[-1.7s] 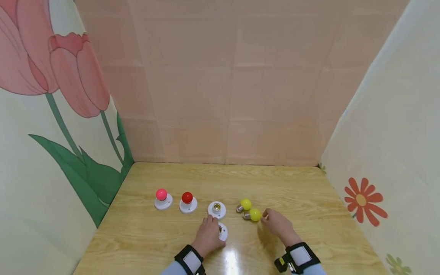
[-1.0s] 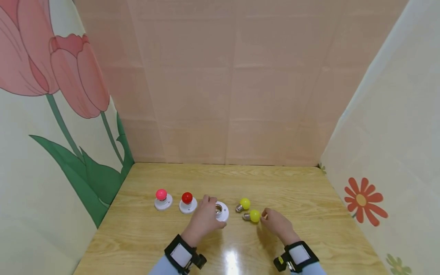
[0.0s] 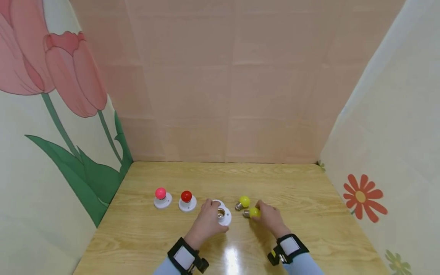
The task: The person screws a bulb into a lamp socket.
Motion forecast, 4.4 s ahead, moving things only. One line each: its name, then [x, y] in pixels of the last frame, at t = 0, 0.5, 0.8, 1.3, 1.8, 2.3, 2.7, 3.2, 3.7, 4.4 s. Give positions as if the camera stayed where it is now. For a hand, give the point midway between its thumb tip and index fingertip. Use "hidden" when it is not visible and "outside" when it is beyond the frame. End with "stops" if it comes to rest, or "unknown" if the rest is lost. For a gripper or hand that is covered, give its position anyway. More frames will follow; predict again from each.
yellow light bulb: [254, 213] [233, 193] [229, 200] [228, 203] stops
right hand: [265, 213] [242, 192] [239, 199] [237, 203] [236, 203] [237, 202] [237, 203] [236, 197] [236, 200] [235, 203]

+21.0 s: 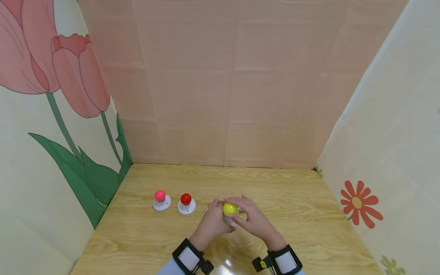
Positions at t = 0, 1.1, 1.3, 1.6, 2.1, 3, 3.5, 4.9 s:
right hand: [238, 208] [238, 207] [237, 208] [238, 209] [239, 207] [238, 210] [239, 209] [277, 191]

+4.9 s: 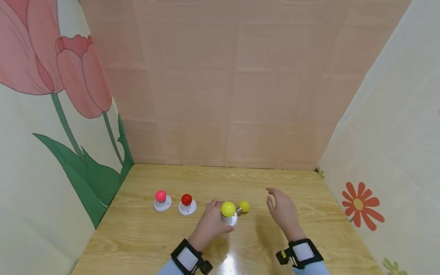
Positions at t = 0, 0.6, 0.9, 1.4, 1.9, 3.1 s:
white round lamp socket: [230, 218] [224, 221] [202, 209] [144, 205] [144, 217] [149, 218]
yellow light bulb: [228, 209] [224, 213] [199, 201] [138, 201] [140, 211] hidden
left hand: [242, 217] [236, 220] [214, 209] [157, 205] [155, 217] [157, 191]
right hand: [279, 193] [279, 217] [277, 216] stops

